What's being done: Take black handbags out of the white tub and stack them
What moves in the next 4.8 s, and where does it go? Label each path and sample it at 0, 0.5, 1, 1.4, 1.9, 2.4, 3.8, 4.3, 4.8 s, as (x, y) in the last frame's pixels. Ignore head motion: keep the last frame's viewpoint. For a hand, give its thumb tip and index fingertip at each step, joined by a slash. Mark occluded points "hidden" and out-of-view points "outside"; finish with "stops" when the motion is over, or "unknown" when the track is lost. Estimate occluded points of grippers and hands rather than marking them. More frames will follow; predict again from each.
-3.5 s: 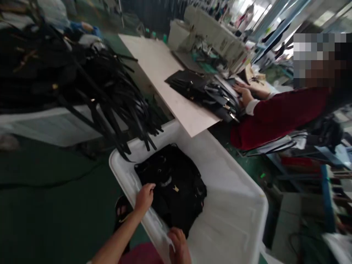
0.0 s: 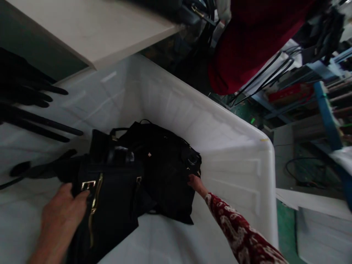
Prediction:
bunch of black handbags with gold zippers: (107, 205) (149, 216) (150, 209) (149, 206) (159, 205) (154, 204) hidden hidden hidden
left hand: (92, 190)/(86, 191) (133, 198)/(134, 196) unknown
right hand: (190, 182)/(189, 175) (181, 186)/(180, 185) (134, 223)/(136, 223) (187, 175)/(185, 169) (160, 203)/(154, 202) (157, 195)/(154, 195) unknown

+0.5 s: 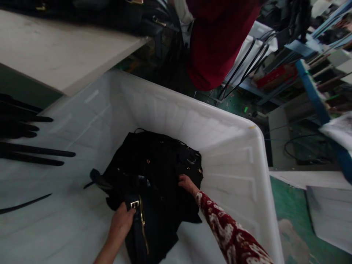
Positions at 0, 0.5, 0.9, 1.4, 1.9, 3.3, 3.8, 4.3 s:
bunch of black handbags with gold zippers: (147, 220) (149, 214) (149, 211) (157, 208) (155, 208) hidden hidden hidden
right hand: (179, 186)/(178, 186) (136, 229)/(137, 228) (185, 175)/(183, 169) (159, 206)/(154, 206) (156, 199)/(154, 199) unknown

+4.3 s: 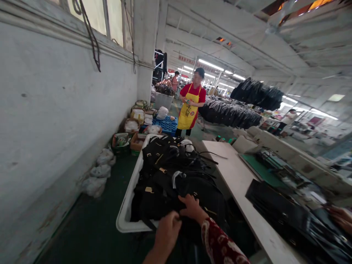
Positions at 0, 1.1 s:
bunch of black handbags with gold zippers: (184, 197) (185, 189)
left hand: (181, 221)/(184, 217) (175, 197)/(171, 189)
right hand: (185, 213)/(180, 197) (187, 216)/(187, 204)

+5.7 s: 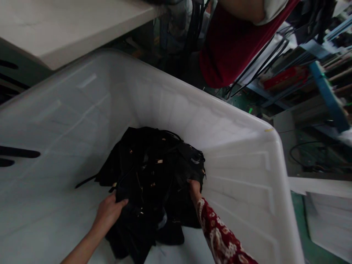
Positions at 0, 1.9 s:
bunch of black handbags with gold clasps: (140, 213) (151, 206)
left hand: (126, 200)/(126, 198) (139, 210)/(135, 207)

